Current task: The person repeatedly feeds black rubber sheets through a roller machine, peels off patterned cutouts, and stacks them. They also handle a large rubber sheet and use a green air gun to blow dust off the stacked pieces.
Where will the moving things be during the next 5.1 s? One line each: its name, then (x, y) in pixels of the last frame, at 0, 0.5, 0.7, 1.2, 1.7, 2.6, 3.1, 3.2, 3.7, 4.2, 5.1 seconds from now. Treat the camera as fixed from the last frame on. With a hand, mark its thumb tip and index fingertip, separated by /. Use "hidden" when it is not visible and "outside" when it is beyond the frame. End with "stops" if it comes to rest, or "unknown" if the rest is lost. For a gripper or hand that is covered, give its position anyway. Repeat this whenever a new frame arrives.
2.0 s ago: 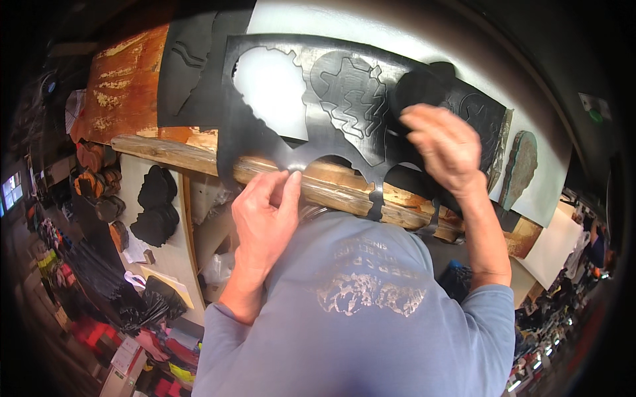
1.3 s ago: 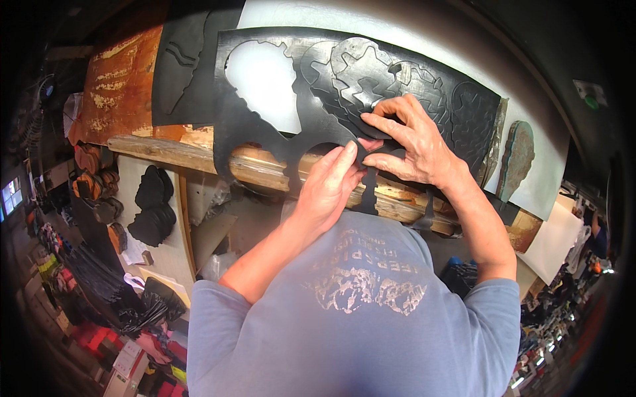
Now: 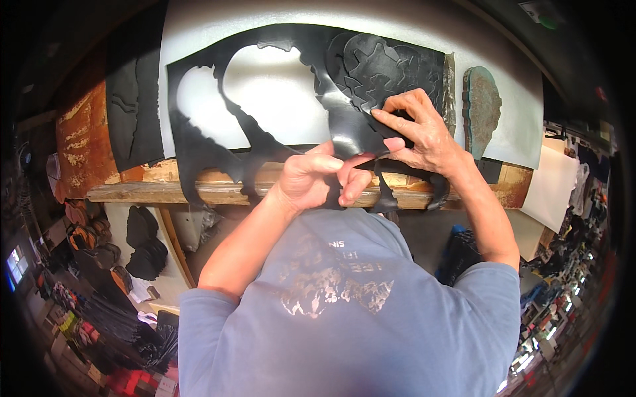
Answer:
stack of black rubber sole cutouts: (380, 79) (374, 80) (374, 82) (373, 80) (375, 76) (430, 33) (437, 82) (440, 86) (441, 89) (450, 77) (547, 73)
black rubber sheet with cutout holes: (333, 124) (319, 133) (324, 127) (324, 127) (324, 127) (324, 127) (324, 127) (324, 127) (336, 118) (331, 118) (321, 126)
left hand: (331, 159)/(356, 180) (305, 183)/(309, 187) (329, 169)/(341, 171) (349, 150)/(365, 148) (348, 140)/(359, 137) (356, 112)/(354, 106) (399, 110)/(386, 111) (411, 114)/(393, 109) (415, 110)/(413, 110) (413, 113)/(410, 118) (404, 95)/(385, 80)
right hand: (386, 149)/(379, 114) (398, 123)/(394, 108) (386, 154)/(383, 113) (403, 134)/(385, 111) (391, 139)/(386, 106) (481, 48)/(475, 40) (437, 130)/(441, 114) (436, 134)/(443, 117) (422, 155)/(437, 116) (488, 102)/(478, 99) (584, 130)/(584, 113)

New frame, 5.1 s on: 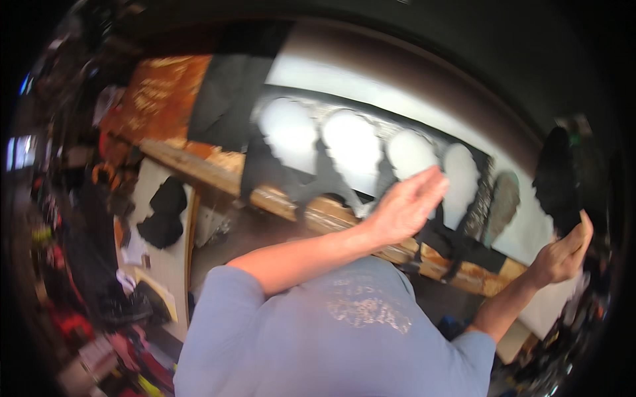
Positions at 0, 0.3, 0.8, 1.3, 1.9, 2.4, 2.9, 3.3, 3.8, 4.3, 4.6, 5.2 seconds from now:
stack of black rubber sole cutouts: (558, 181) (383, 146) (167, 187) (170, 195) (168, 193) hidden hidden hidden hidden hidden hidden hidden
black rubber sheet with cutout holes: (378, 184) (378, 184) (369, 169) (383, 171) (368, 197) (350, 188) (377, 215) (348, 254) (426, 352) (325, 347) (336, 342) (350, 358)
left hand: (445, 180)/(434, 165) (383, 159)/(392, 170) (167, 192)/(168, 182) (159, 196)/(163, 188) (168, 177)/(172, 168) (256, 151)/(242, 133) (365, 231)/(367, 220) (413, 286)/(423, 295) outside (329, 392)/(327, 395) (351, 381)/(349, 379) (450, 379)/(446, 375)
right hand: (578, 228)/(581, 215) (374, 216)/(377, 195) (417, 137)/(421, 116) (426, 138)/(431, 120) (414, 143)/(423, 124) (416, 205)/(428, 211) (415, 317)/(422, 311) (356, 341)/(359, 339) outside outside (284, 346)/(284, 345) (415, 383)/(414, 381)

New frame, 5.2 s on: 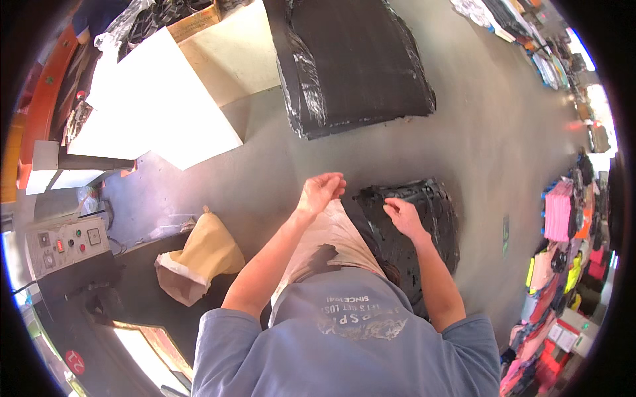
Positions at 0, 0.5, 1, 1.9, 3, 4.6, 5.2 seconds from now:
large uncut black rubber sheet: (356, 60) (356, 60) (346, 53) (342, 47) (364, 59) (415, 39) (226, 84)
left hand: (336, 178)/(340, 176) (315, 53)/(308, 53) (329, 46)/(309, 36) (332, 47)/(310, 37) (321, 48)/(311, 40) (389, 55)/(382, 33) (276, 148)/(235, 129)
right hand: (385, 207)/(387, 201) (376, 73)/(377, 71) (337, 9)/(340, 1) (329, 1)/outside (393, 61)/(392, 58) outside (197, 8)/(195, 11)

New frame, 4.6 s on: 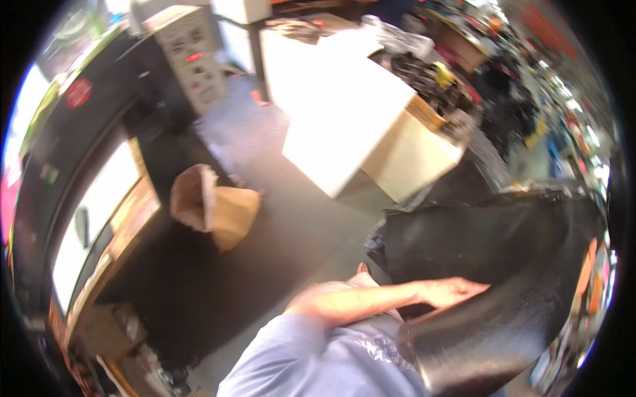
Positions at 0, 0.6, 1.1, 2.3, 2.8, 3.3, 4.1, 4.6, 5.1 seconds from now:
large uncut black rubber sheet: (497, 288) (398, 176) (324, 175) (119, 213) (106, 245) (71, 258) (109, 265) (110, 260) (103, 267)
short strip of plastic film: hidden hidden hidden (129, 147) (108, 171) (70, 209) (129, 177) (280, 164) hidden
left hand: (482, 288)/(491, 271) (387, 259)/(381, 218) (288, 259)/(292, 241) (98, 299)/(107, 296) (87, 297)/(91, 294) (59, 286)/(63, 285) (69, 309)/(70, 304) stops
right hand: (555, 275)/(550, 255) (461, 148)/(454, 139) (400, 141)/(389, 126) (150, 177)/(158, 158) (163, 210)/(171, 213) (83, 221)/(89, 226) (122, 183)/(125, 176) (277, 168)/(277, 180) (138, 270)/(148, 265)

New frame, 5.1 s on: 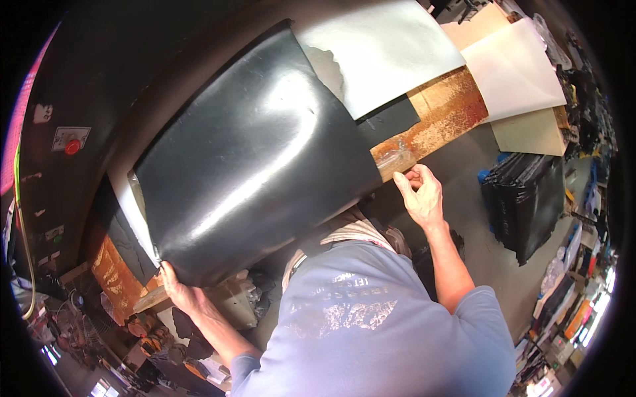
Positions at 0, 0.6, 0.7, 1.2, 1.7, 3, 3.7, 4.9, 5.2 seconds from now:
large uncut black rubber sheet: (253, 169) (226, 188) (225, 189) (223, 175) (231, 166) (251, 161) (242, 141) (217, 79) (217, 79)
greenish sole-shaped cutting die: (323, 71) (323, 71) (323, 71) (323, 71) (314, 78) (374, 86) (376, 85) (391, 80) (391, 80)
long strip of plastic film: hidden hidden hidden hidden hidden (372, 173) (359, 159) (359, 162) (511, 138)
left hand: (162, 266)/(163, 256) (162, 273)/(169, 263) (155, 265)/(161, 256) (136, 224)/(140, 219) (225, 173)/(200, 150) (255, 126)/(230, 104) (224, 136)/(212, 124) (287, 141)/(270, 109) (281, 142)/(263, 112)
right hand: (401, 181)/(408, 173) (348, 215)/(360, 199) (338, 212)/(353, 197) (301, 159)/(329, 168) (308, 110)/(314, 57) (375, 113)/(374, 66) (378, 115)/(377, 66) (368, 146)/(371, 144) (521, 128)/(519, 134)

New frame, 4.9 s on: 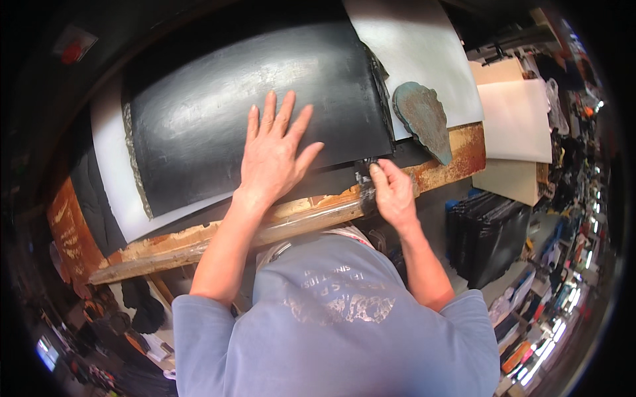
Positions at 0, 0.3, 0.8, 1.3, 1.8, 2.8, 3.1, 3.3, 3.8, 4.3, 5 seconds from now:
greenish sole-shaped cutting die: (422, 119) (422, 119) (422, 119) (422, 119) (422, 119) (422, 119) (438, 79) (429, 75) (482, 76) (208, 90) (182, 83)
long strip of plastic film: (368, 181) (498, 194) (458, 231) (385, 271) (377, 311) hidden hidden hidden hidden hidden hidden
left hand: (312, 143)/(305, 106) (303, 142)/(295, 106) (283, 133)/(282, 98) (267, 90)/(260, 61) (267, 58)/(247, 35) (357, 154)/(352, 148) (362, 173)/(367, 156) (301, 132)/(295, 96) (293, 104)/(260, 67) (165, 140)/(144, 113) (155, 165)/(127, 128)
right hand: (381, 169)/(382, 167) (509, 189)/(506, 193) (467, 257)/(464, 256) (392, 301)/(392, 300) (373, 333)/(372, 336) (442, 213)/(445, 206) (432, 104)/(459, 77) (423, 102)/(442, 65) (477, 106)/(488, 65) (253, 75)/(179, 85) (189, 132)/(170, 71)

